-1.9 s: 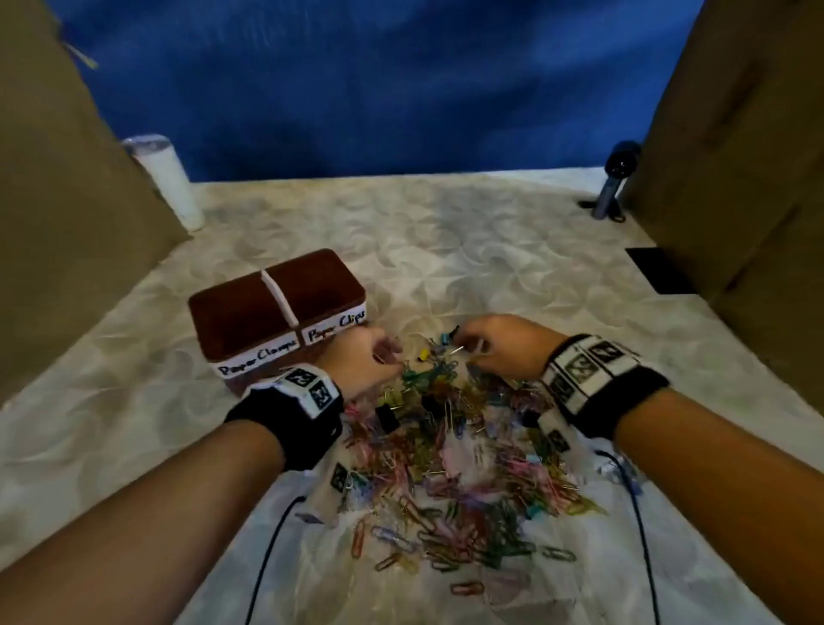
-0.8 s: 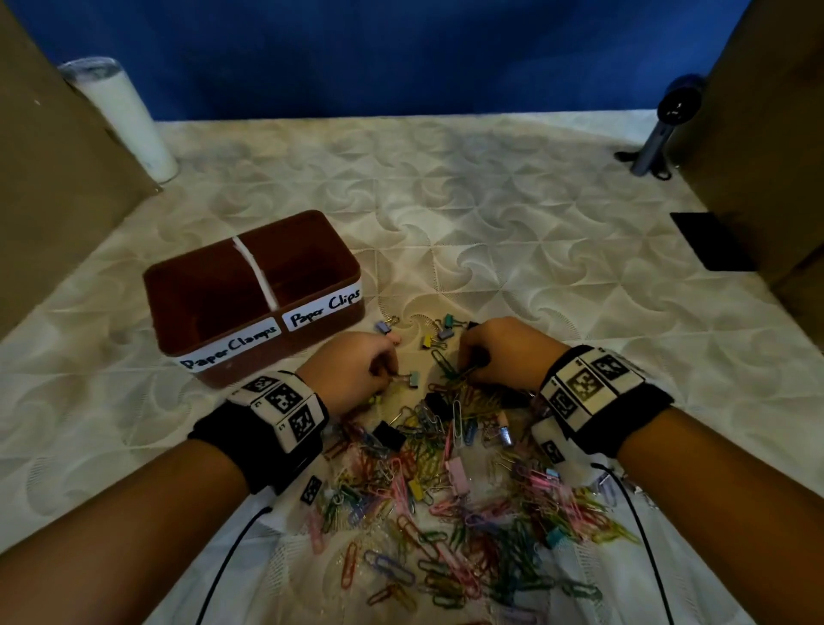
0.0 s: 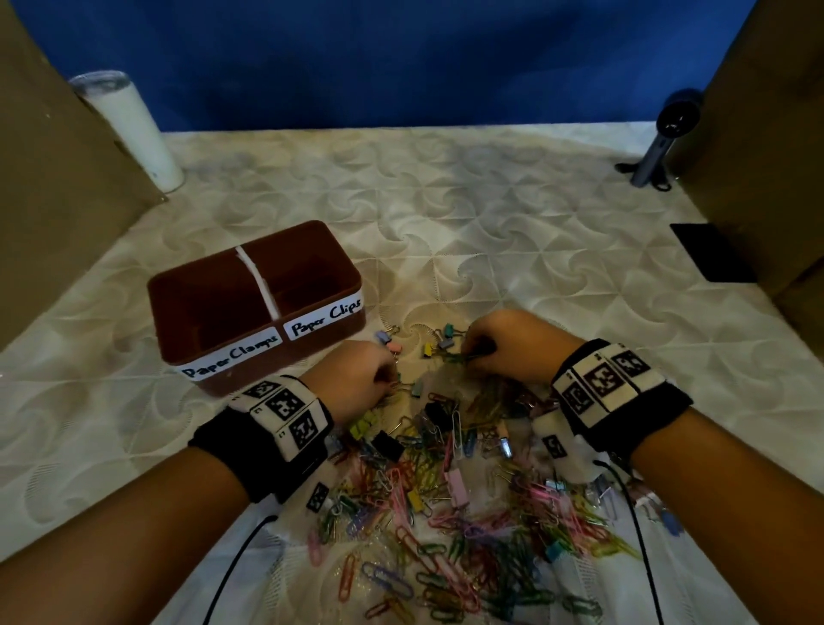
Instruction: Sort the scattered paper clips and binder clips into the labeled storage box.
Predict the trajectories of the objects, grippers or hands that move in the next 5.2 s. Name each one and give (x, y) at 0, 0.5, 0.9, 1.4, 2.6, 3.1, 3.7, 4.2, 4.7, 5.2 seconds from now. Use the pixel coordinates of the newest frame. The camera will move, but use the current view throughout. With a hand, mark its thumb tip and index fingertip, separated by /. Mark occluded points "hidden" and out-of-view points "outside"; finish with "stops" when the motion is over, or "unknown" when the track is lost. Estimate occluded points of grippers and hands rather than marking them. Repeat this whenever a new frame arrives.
bunch of green and yellow paper clips: (456, 357) (335, 219) hidden hidden hidden hidden hidden hidden hidden hidden
small bunch of pale paper clips: (391, 385) (280, 232) hidden hidden hidden hidden hidden hidden hidden hidden
small bunch of colored paper clips: hidden hidden hidden hidden hidden (326, 488) (320, 487) (291, 253) hidden hidden
small bunch of pale paper clips: hidden hidden hidden hidden hidden (374, 465) (403, 412) (327, 228) hidden hidden
left hand: (394, 381)/(399, 375) (289, 235)/(289, 220) (290, 339)/(285, 320) (318, 462)/(304, 434) (301, 523)/(314, 494) (320, 510)/(324, 492) (319, 499)/(315, 491) (290, 262)/(276, 262) (312, 397)/(299, 393) (366, 532)/(344, 442)
right hand: (466, 362)/(460, 353) (336, 229)/(330, 215) (340, 271)/(320, 258) (337, 390)/(318, 384) (368, 509)/(359, 455) (387, 474)/(388, 459) (409, 408)/(405, 396) (326, 230)/(327, 225) (337, 361)/(328, 351) (407, 492)/(388, 433)

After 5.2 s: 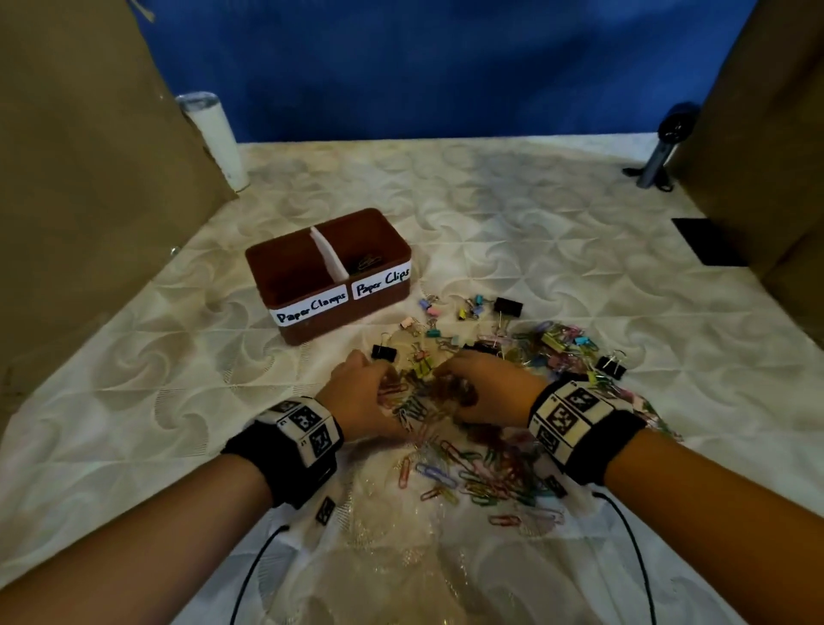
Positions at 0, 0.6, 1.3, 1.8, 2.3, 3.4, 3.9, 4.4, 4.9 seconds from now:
small bunch of pink paper clips: (394, 390) (397, 401) (383, 275) hidden hidden hidden hidden hidden hidden
small bunch of blue and green paper clips: (443, 389) (431, 394) (438, 254) hidden hidden hidden hidden hidden hidden
bunch of blue and pink paper clips: hidden hidden hidden hidden hidden (416, 418) (416, 426) (404, 419) (359, 231)
bunch of blue and yellow paper clips: hidden hidden hidden hidden hidden (440, 421) (436, 399) (441, 360) (398, 204)
left hand: (420, 437)/(398, 378) (399, 410)/(396, 400) (391, 284)/(375, 288) (368, 242)/(357, 231) (383, 414)/(381, 391) (413, 441)/(409, 434) (414, 436)/(412, 425) (409, 424)/(408, 418) (367, 230)/(360, 231)
right hand: (450, 413)/(433, 372) (439, 403)/(430, 389) (437, 272)/(444, 265) (389, 237)/(380, 221) (413, 388)/(399, 384) (455, 438)/(430, 401) (439, 402)/(434, 397) (446, 361)/(441, 354) (396, 212)/(390, 207)

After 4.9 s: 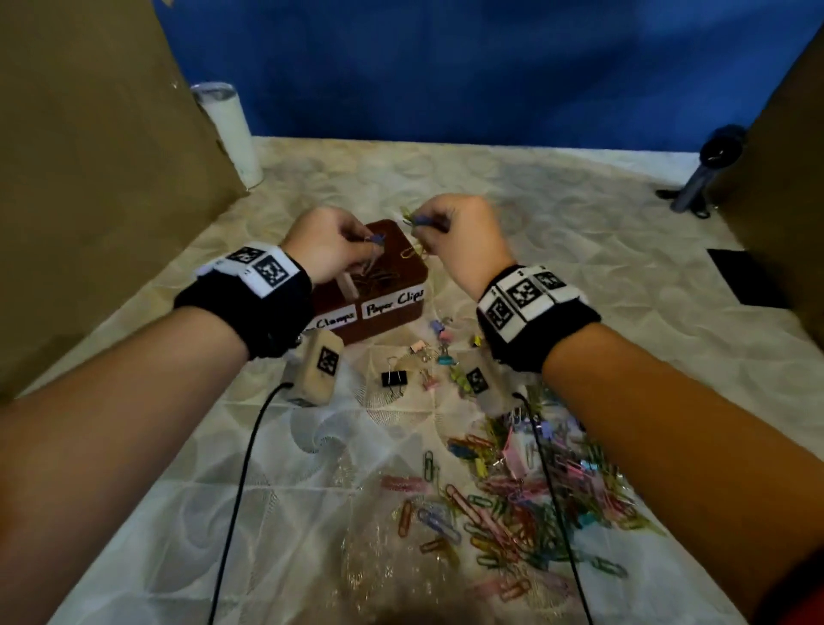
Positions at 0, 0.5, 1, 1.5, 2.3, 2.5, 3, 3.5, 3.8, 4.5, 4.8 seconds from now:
bunch of mixed paper clips: hidden hidden (431, 503) (443, 485) (433, 475) (430, 436) (390, 245) hidden hidden hidden hidden
bunch of mixed paper clips: hidden hidden (482, 533) (477, 494) (468, 481) (477, 462) (405, 237) hidden hidden hidden hidden
bunch of dark green paper clips: hidden hidden hidden hidden hidden hidden hidden hidden (457, 445) (460, 449) (475, 464)
left hand: (382, 249)/(374, 248) (389, 292)/(390, 285) (442, 547)/(434, 445) (437, 491)/(437, 468) (430, 478)/(427, 467) (427, 448)/(422, 441) (393, 249)/(383, 256) (413, 344)/(409, 336) (437, 484)/(432, 436) (423, 460)/(422, 448) (420, 463)/(420, 452)
right hand: (414, 232)/(409, 225) (420, 300)/(414, 294) (498, 598)/(472, 504) (488, 505)/(482, 473) (488, 491)/(477, 470) (486, 473)/(479, 461) (408, 245)/(407, 241) (420, 352)/(412, 337) (473, 459)/(459, 430) (458, 439)/(445, 384) (490, 480)/(455, 445)

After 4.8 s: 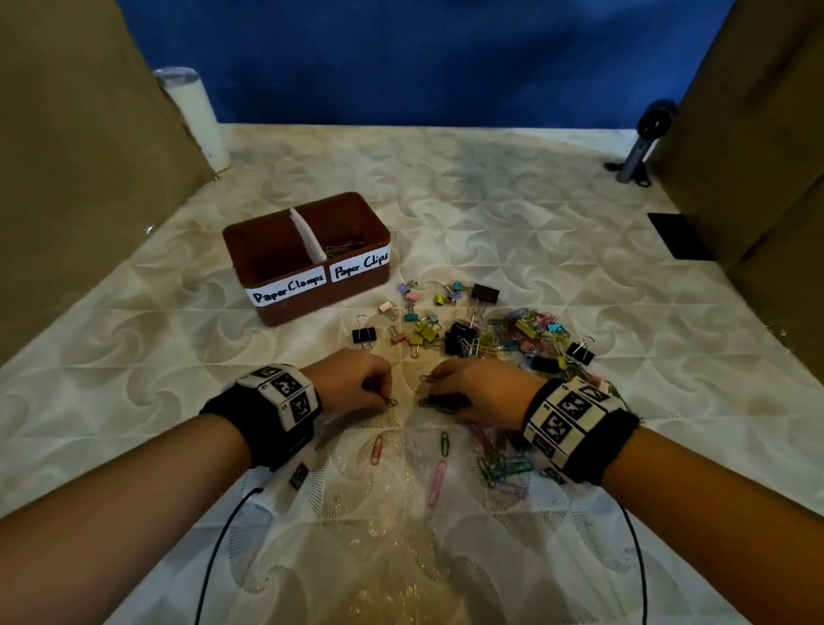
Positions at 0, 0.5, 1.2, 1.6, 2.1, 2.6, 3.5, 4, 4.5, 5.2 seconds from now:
bunch of yellow and orange paper clips: (390, 403) (379, 453) (383, 452) (380, 449) (382, 450) (379, 430) hidden hidden hidden hidden
bunch of dark green paper clips: (439, 402) (436, 415) (436, 417) (433, 416) (409, 426) (425, 426) hidden hidden hidden hidden
left hand: (389, 403)/(389, 395) (375, 454)/(389, 434) (379, 447)/(381, 434) (375, 451)/(368, 442) (375, 451)/(365, 439) (375, 430)/(371, 429) (360, 245)/(358, 240) (437, 386)/(436, 370) (438, 388)/(438, 380) (450, 392)/(456, 374)
right hand: (452, 414)/(421, 388) (450, 407)/(443, 398) (452, 412)/(450, 400) (444, 404)/(441, 392) (425, 412)/(421, 407) (433, 419)/(429, 410) (393, 217)/(396, 213) (455, 342)/(454, 327) (478, 326)/(475, 309) (476, 335)/(483, 330)

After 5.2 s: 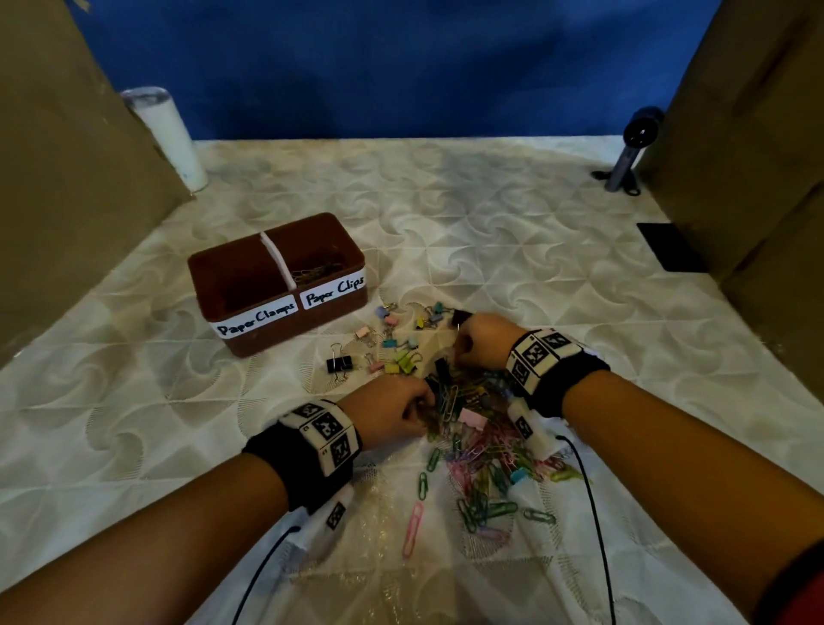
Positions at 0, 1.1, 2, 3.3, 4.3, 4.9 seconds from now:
few colored paper clips: (426, 415) (374, 413) hidden hidden hidden hidden
green paper clip: (422, 486) (422, 486) (422, 486) (422, 486) (423, 489) (423, 427)
left hand: (429, 425)/(435, 404) (374, 420)/(368, 410) (307, 251)/(310, 241) (382, 424)/(386, 423) (429, 482)/(441, 474) (420, 424)/(423, 421)
right hand: (458, 360)/(465, 354) (437, 397)/(428, 396) (339, 227)/(336, 216) (433, 395)/(439, 390) (405, 312)/(405, 311) (430, 292)/(429, 288)

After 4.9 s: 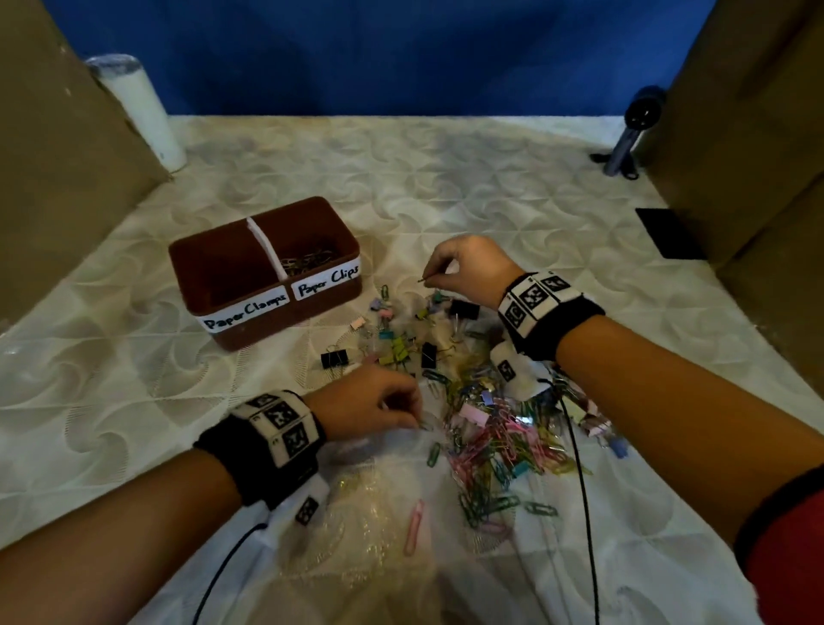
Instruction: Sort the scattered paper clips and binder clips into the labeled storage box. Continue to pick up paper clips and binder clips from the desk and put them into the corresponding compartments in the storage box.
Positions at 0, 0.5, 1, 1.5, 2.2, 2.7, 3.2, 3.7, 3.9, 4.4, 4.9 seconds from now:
large pink paper clip: (413, 527) (413, 527) (413, 527) (412, 534) (414, 514) (388, 469) (319, 251) hidden hidden hidden hidden
few pink paper clips: hidden hidden hidden hidden (460, 462) (463, 461) (366, 232) hidden hidden hidden hidden
left hand: (421, 421)/(423, 417) (444, 455)/(439, 435) (447, 453)/(447, 448) (427, 521)/(441, 503) (408, 515)/(410, 502) (378, 473)/(380, 468) (310, 262)/(301, 261) (300, 222)/(309, 208) (351, 238)/(360, 230) (404, 294)/(392, 295) (387, 299)/(390, 292)
right hand: (428, 282)/(427, 278) (486, 439)/(486, 425) (476, 453)/(476, 438) (485, 463)/(470, 448) (489, 504)/(476, 482) (482, 470)/(470, 459) (372, 248)/(373, 241) (319, 219)/(315, 202) (388, 224)/(382, 215) (482, 349)/(471, 336) (479, 358)/(470, 335)

